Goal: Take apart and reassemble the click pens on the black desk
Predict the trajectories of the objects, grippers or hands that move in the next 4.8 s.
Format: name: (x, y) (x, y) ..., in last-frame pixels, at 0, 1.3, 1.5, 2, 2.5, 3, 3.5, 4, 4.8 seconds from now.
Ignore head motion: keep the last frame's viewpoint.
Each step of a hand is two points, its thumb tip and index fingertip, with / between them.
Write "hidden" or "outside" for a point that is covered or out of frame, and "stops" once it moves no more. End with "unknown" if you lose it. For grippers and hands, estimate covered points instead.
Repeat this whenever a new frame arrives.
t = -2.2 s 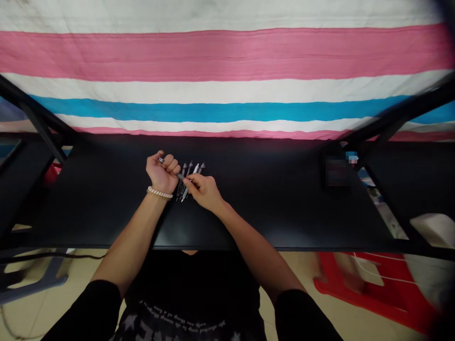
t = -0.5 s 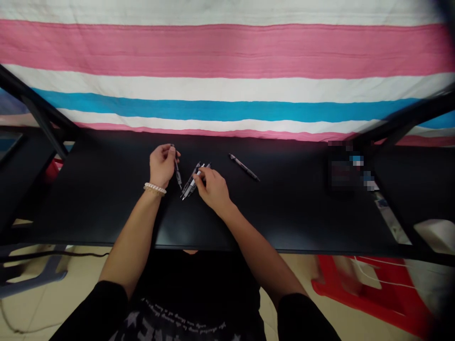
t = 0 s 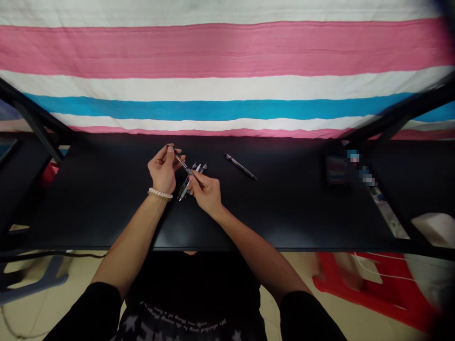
left hand: (174, 145)/(173, 145) (173, 147)/(172, 145) (172, 147)/(171, 145) (157, 143)/(157, 142) (171, 146)/(170, 146) (170, 146)/(169, 145) (170, 146)/(170, 145) (165, 142)/(172, 146) (151, 141)/(173, 146)
right hand: (190, 176)/(184, 174) (193, 172)/(191, 169) (193, 173)/(191, 166) (197, 171)/(194, 167) (195, 171)/(195, 164) (195, 170)/(196, 167) (194, 171)/(193, 168) (189, 175)/(189, 181) (194, 174)/(193, 175)

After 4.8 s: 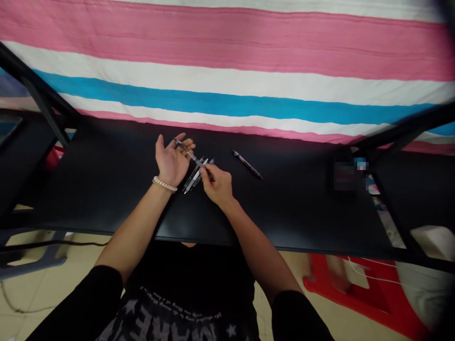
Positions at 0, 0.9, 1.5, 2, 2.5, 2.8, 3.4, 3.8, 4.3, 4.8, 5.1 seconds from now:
black click pen: (195, 159) (247, 163) stops
black click pen: hidden (189, 174) (197, 159) (198, 155) (197, 154) (198, 155) (197, 154) (197, 155) (185, 158) (192, 158) (226, 156)
left hand: (162, 130)/(183, 138) (191, 160)/(192, 161) (193, 141)/(189, 135) (191, 140)/(186, 136) (184, 138)/(180, 135) (185, 138)/(181, 136) (186, 139)/(183, 137) (189, 140)/(185, 136) (171, 131)/(182, 141) (171, 131)/(183, 136) (183, 153)/(179, 146)
right hand: (202, 168)/(200, 169) (199, 176)/(198, 170) (199, 164)/(195, 161) (201, 163)/(200, 158) (205, 162)/(203, 158) (205, 163)/(204, 161) (202, 162)/(203, 160) (207, 160)/(203, 165) (195, 168)/(195, 172) (200, 167)/(199, 168) (228, 164)/(232, 164)

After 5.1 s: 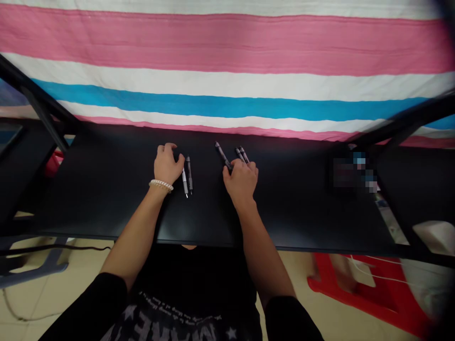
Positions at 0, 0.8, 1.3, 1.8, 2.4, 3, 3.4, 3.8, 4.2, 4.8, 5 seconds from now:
black click pen: (223, 157) (234, 155) stops
white click pen: (184, 179) (194, 161) (191, 158) (191, 158) (191, 157) (190, 158) (192, 159) (190, 160) stops
left hand: (181, 155)/(177, 148) (190, 143)/(189, 143) (180, 140)/(178, 141) (178, 141)/(178, 142) (176, 142)/(177, 142) (175, 142)/(175, 142) (178, 143)/(178, 144) (176, 141)/(176, 143) (178, 142)/(179, 144) (180, 142)/(181, 145) (182, 142)/(179, 139)
right hand: (226, 165)/(230, 165) (197, 173)/(192, 170) (200, 169)/(200, 166) (201, 168)/(199, 164) (202, 168)/(198, 161) (202, 168)/(198, 164) (201, 168)/(202, 160) (201, 169)/(201, 167) (203, 169)/(202, 169) (202, 171)/(199, 175) (203, 170)/(199, 176)

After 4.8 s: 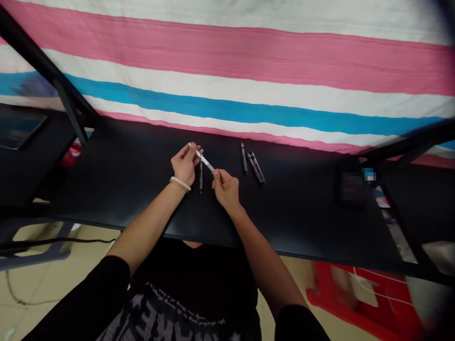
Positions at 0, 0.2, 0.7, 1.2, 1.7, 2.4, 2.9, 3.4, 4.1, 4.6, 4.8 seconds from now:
white click pen: (205, 161) (205, 162) (212, 161) (250, 160) stops
black click pen: (201, 177) (201, 177) (201, 177) (200, 175) (212, 165) (211, 160) (210, 160) (209, 159) (210, 160) (210, 161) (201, 165)
left hand: (196, 142)/(196, 144) (197, 142)/(194, 139) (200, 143)/(198, 140) (207, 162)/(206, 157) (209, 146)/(207, 145) (201, 141)/(199, 142) (201, 141)/(198, 142) (194, 139)/(192, 141) (200, 142)/(198, 143) (200, 141)/(199, 142) (186, 134)/(197, 145)
right hand: (215, 171)/(210, 175) (215, 171)/(211, 176) (220, 169)/(215, 174) (226, 168)/(228, 166) (212, 171)/(205, 170) (217, 167)/(215, 164) (216, 167)/(215, 164) (219, 168)/(218, 166) (216, 167)/(214, 167) (217, 166)/(212, 179) (206, 173)/(206, 184)

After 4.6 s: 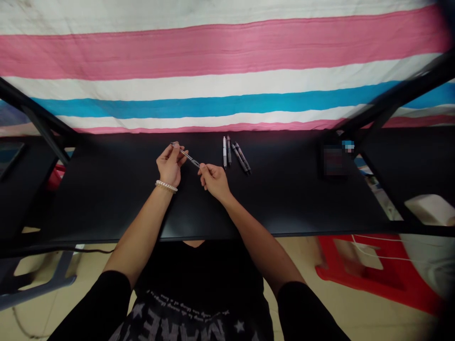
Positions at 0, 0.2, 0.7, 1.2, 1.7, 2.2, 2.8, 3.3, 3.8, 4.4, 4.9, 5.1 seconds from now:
black click pen: (243, 156) (243, 156) (243, 156) (241, 152) hidden hidden (197, 177) (195, 180) (202, 184) (196, 190) stops
black click pen: (240, 158) (240, 158) (240, 158) (236, 152) hidden hidden hidden hidden (196, 180) (193, 191) stops
white click pen: (225, 152) (225, 152) (225, 152) (225, 152) (199, 154) (185, 179) (189, 180) (189, 181) (191, 180) (190, 193) stops
black click pen: (192, 160) (184, 165) (183, 169) (211, 161) hidden hidden (182, 178) (179, 184) (183, 185) hidden hidden hidden
left hand: (179, 142)/(178, 143) (164, 138)/(177, 147) (168, 140)/(179, 147) (204, 163)/(206, 155) (198, 171)/(206, 163) (184, 194)/(190, 185) (184, 194)/(185, 188) (181, 189)/(181, 186) (181, 187)/(182, 183) (196, 174)/(199, 166) (198, 178)/(202, 170) (197, 179)/(201, 171)
right hand: (199, 164)/(198, 176) (190, 172)/(194, 182) (188, 178)/(195, 186) (227, 155)/(239, 150) (206, 167)/(203, 160) (191, 191)/(187, 180) (192, 194)/(189, 186) (192, 194)/(190, 184) (199, 191)/(197, 182) (183, 212)/(187, 186) (190, 212)/(189, 200) (193, 212)/(191, 203)

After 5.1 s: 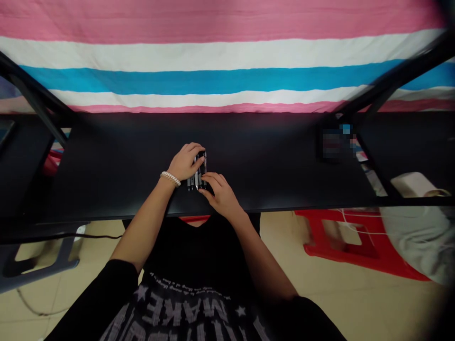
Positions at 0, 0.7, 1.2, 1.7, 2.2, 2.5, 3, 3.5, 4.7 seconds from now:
black click pen: (205, 169) (212, 167) (202, 136) (197, 134) (195, 134) (198, 136) (197, 135) (192, 140) (230, 128)
left hand: (203, 158)/(207, 151) (204, 156)/(205, 146) (188, 120)/(191, 121) (178, 121)/(179, 123) (173, 121)/(175, 123) (177, 123)/(179, 124) (178, 122)/(179, 125) (166, 119)/(178, 128) (180, 132)/(179, 131)
right hand: (200, 189)/(197, 180) (217, 177)/(213, 171) (212, 141)/(205, 147) (203, 138)/(201, 136) (205, 138)/(203, 136) (204, 140)/(204, 138) (203, 139)/(202, 141) (199, 144)/(198, 152) (199, 166)/(200, 168)

